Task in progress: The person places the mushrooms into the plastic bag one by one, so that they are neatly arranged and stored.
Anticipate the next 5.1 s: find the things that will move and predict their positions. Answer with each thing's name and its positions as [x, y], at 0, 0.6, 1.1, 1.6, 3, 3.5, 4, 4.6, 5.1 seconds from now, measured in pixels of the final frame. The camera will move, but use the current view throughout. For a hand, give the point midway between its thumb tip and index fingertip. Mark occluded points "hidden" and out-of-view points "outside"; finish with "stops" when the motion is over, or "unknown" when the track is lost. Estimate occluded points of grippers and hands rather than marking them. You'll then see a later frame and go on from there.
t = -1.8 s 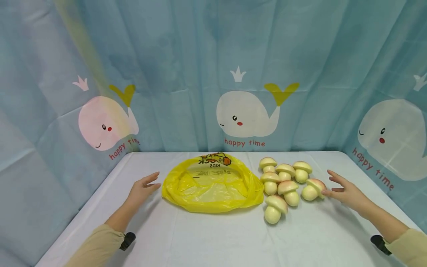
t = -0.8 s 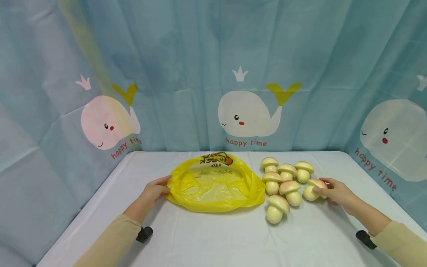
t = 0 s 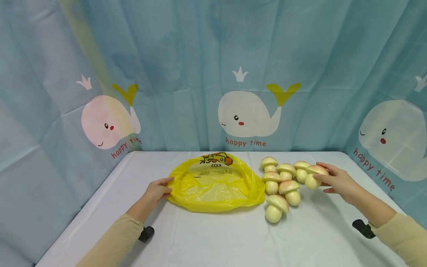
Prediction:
cream toy mushroom: [315, 177] [300, 168] [285, 160] [271, 156] [234, 155] [226, 157] [217, 164] [211, 169] [208, 171]
right hand: [314, 169] [297, 160] [283, 153] [268, 148] [228, 151] [220, 153] [212, 161] [208, 166] [206, 166]

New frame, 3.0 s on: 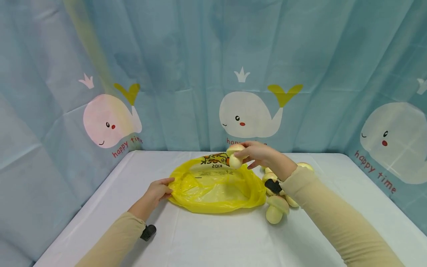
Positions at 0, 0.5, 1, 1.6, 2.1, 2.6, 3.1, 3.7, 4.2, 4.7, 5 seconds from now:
cream toy mushroom: [236, 156] [227, 157] [218, 164] [212, 170] stops
right hand: [230, 152] [221, 153] [213, 161] [209, 166] [207, 167] [210, 168] [221, 164] [242, 162] [252, 168] [259, 175] [264, 184]

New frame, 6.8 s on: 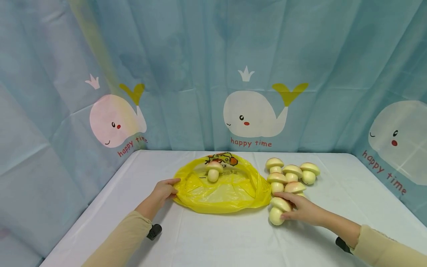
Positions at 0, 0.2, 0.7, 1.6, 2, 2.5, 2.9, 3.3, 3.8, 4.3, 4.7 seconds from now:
cream toy mushroom: [279, 211] [277, 209] [272, 192] [259, 172] [250, 166] [240, 163] [235, 167] [231, 170] stops
right hand: [272, 206] [272, 203] [268, 184] [253, 162] [245, 160] [234, 158] [230, 166] [227, 170] [225, 171] [224, 173] [227, 172]

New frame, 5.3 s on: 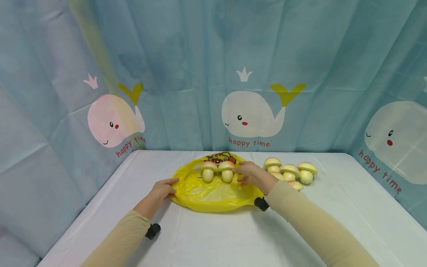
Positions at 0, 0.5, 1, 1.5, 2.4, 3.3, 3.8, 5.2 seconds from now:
cream toy mushroom: [296, 186] [296, 186] [296, 186] [296, 186] [296, 186] [292, 193] [292, 193] [263, 170]
right hand: [233, 168] [243, 169] [257, 165] [275, 167] [289, 181] [287, 186] [289, 186] [262, 163]

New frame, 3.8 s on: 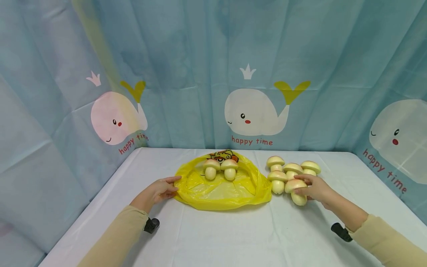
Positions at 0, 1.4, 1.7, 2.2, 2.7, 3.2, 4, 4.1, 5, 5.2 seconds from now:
cream toy mushroom: [298, 192] [268, 169] [257, 167] [247, 167] [247, 171] [246, 173] [246, 170] [246, 170] [241, 171] [242, 172]
right hand: [292, 185] [266, 161] [255, 159] [244, 160] [245, 165] [244, 167] [245, 164] [245, 164] [239, 161] [232, 162]

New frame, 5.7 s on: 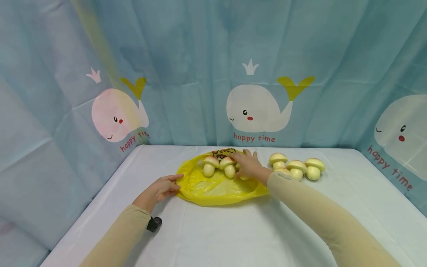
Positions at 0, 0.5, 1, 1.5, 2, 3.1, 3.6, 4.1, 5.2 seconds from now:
cream toy mushroom: [244, 174] [244, 173] [244, 171] [245, 172] [242, 171] [242, 171] [242, 171] [242, 171] [238, 167]
right hand: [228, 167] [223, 167] [236, 166] [226, 163] [206, 165] [215, 164] [213, 166] [221, 163] [230, 163]

